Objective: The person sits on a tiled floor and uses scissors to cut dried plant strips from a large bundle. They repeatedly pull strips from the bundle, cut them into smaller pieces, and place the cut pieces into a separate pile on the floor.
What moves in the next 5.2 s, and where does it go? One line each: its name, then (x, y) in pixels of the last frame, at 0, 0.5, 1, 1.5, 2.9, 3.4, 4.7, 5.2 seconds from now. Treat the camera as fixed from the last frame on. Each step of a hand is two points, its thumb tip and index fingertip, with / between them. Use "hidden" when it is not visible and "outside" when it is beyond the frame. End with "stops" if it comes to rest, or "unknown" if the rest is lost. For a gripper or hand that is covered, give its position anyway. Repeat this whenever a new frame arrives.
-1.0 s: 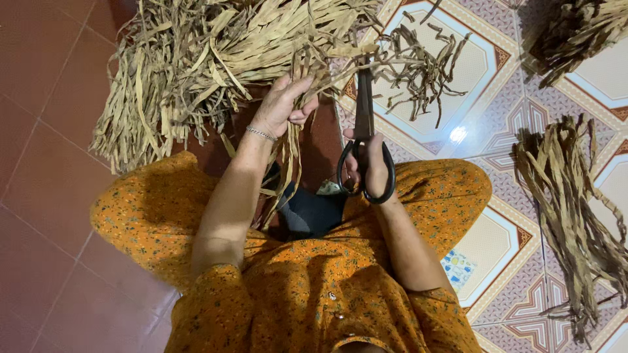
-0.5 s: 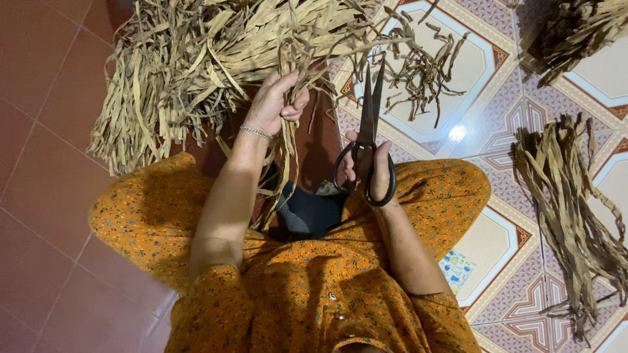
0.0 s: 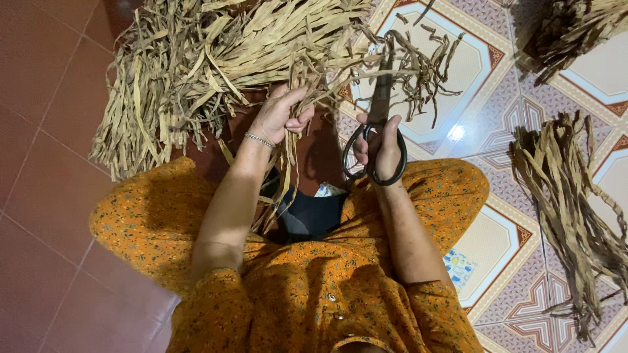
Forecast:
black-handled scissors: (377, 120) (387, 135) (374, 123) (369, 129) (379, 140) (393, 135) (341, 153) (347, 142)
handful of dried plant strips: (293, 116) (292, 113) (301, 114) (301, 111) (280, 102) (276, 106) (289, 104) (301, 113)
left hand: (306, 87)/(312, 92) (308, 78)/(309, 82) (322, 82)/(323, 87) (326, 86)/(323, 82) (292, 66)/(295, 67) (294, 75)/(296, 78) (301, 69)/(304, 73) (319, 81)/(324, 85)
right hand: (401, 117)/(358, 119) (398, 137)/(370, 129) (367, 137)/(374, 119) (359, 149)/(379, 122) (394, 150)/(368, 127) (420, 147)/(378, 124) (367, 156)/(326, 154) (367, 143)/(332, 146)

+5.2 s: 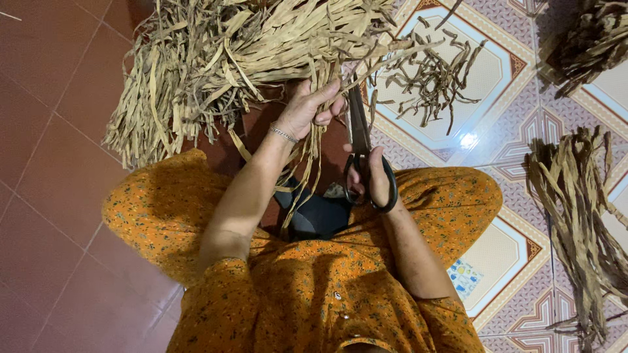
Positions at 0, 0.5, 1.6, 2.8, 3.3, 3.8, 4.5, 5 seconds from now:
black-handled scissors: (360, 145) (358, 156) (394, 126) (385, 123) stops
handful of dried plant strips: (316, 113) (311, 101) (330, 109) (318, 65) (414, 68) (626, 236) (573, 252) (576, 253)
left hand: (337, 82)/(341, 86) (325, 70)/(325, 78) (356, 82)/(340, 85) unknown
right hand: (380, 147)/(344, 148) (382, 157)/(344, 156) (410, 125)/(375, 131) (311, 118)/(312, 101) (394, 74)/(382, 82) (559, 200)/(542, 188) (566, 246)/(546, 239) (578, 234)/(544, 228)

